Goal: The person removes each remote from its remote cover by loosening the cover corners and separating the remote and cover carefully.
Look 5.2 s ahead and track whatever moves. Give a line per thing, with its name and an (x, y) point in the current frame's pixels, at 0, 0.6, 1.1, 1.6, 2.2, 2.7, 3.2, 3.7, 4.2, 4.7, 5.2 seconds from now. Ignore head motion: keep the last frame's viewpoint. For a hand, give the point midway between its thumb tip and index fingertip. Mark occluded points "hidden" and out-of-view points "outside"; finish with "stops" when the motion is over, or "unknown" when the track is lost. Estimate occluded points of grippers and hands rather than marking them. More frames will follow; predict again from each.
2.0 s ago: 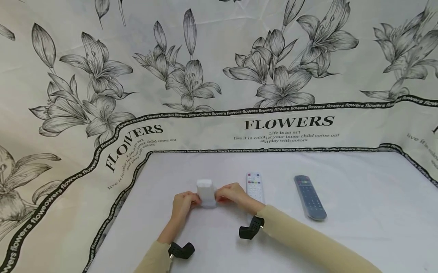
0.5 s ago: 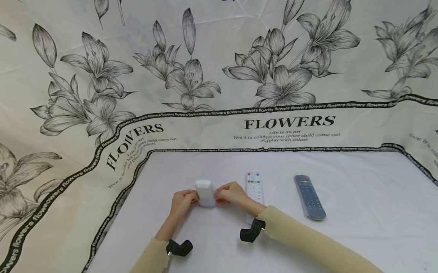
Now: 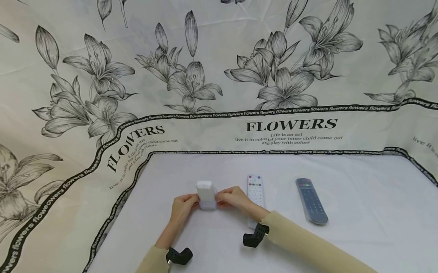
small blue and white remote: (206, 193) (205, 192) (201, 189) (205, 197) (205, 199) (208, 196) (208, 195) (209, 197) (211, 200) (213, 200) (214, 203)
translucent silicone remote cover: (207, 204) (207, 203) (208, 190) (208, 187) (208, 187) (209, 184) (210, 184) (211, 187) (212, 189) (213, 189) (216, 188)
left hand: (206, 197) (206, 194) (204, 189) (206, 187) (208, 189) (211, 191) (211, 191) (212, 193) (214, 196) (215, 197) (217, 200)
right hand: (224, 197) (222, 194) (222, 187) (223, 187) (222, 190) (224, 187) (229, 177) (224, 176) (226, 177) (226, 176) (229, 172)

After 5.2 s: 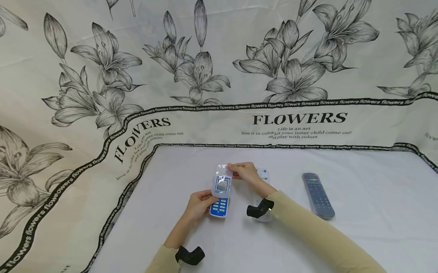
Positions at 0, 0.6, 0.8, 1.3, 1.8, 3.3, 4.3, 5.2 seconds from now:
translucent silicone remote cover: (222, 181) (222, 181) (223, 179) (221, 178) (222, 178) (224, 170) (225, 167) (228, 162)
right hand: (235, 166) (234, 165) (234, 164) (232, 163) (233, 162) (237, 162) (238, 160) (239, 156)

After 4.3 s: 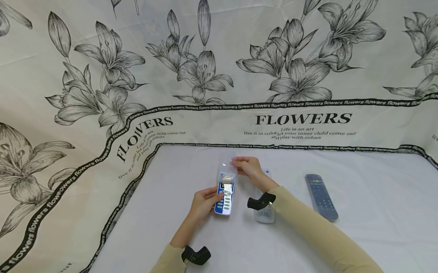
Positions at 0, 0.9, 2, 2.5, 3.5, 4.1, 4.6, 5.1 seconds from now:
small blue and white remote: (224, 194) (221, 195) (205, 186) stops
translucent silicone remote cover: (227, 168) (230, 163) (229, 180) (225, 182) (223, 187) stops
left hand: (229, 190) (226, 191) (209, 181) (207, 181) (203, 178) (221, 173) (245, 177) (259, 177)
right hand: (240, 160) (242, 156) (240, 167) (238, 173) (239, 178) (252, 170) (276, 172) (283, 175)

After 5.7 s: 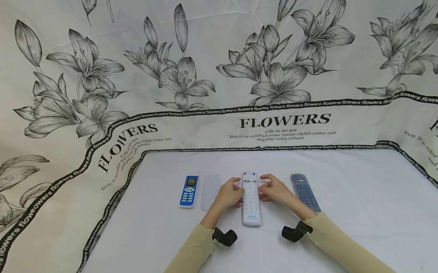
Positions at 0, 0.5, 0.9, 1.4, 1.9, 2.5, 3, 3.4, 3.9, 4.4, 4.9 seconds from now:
long white remote in translucent cover: (250, 198) (252, 198) (251, 194) (253, 188) (253, 186) (253, 174) (253, 169) (253, 172) (252, 180) (251, 185) (251, 188)
left hand: (249, 183) (251, 185) (248, 186) (251, 182) (250, 181) (253, 175) (252, 171) (252, 170) (252, 174) (250, 178) (250, 183)
right hand: (266, 183) (264, 186) (263, 186) (265, 181) (265, 179) (267, 173) (265, 169) (266, 168) (266, 174) (265, 177) (264, 183)

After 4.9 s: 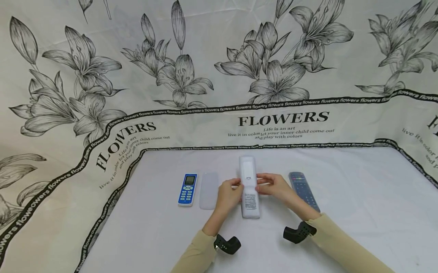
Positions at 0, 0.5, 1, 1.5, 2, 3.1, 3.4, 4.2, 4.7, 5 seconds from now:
left hand: (249, 182) (249, 183) (248, 188) (244, 174) (246, 169) (249, 168) (248, 167) (247, 164) stops
right hand: (263, 181) (262, 183) (262, 188) (266, 177) (261, 169) (258, 167) (259, 165) (261, 162) stops

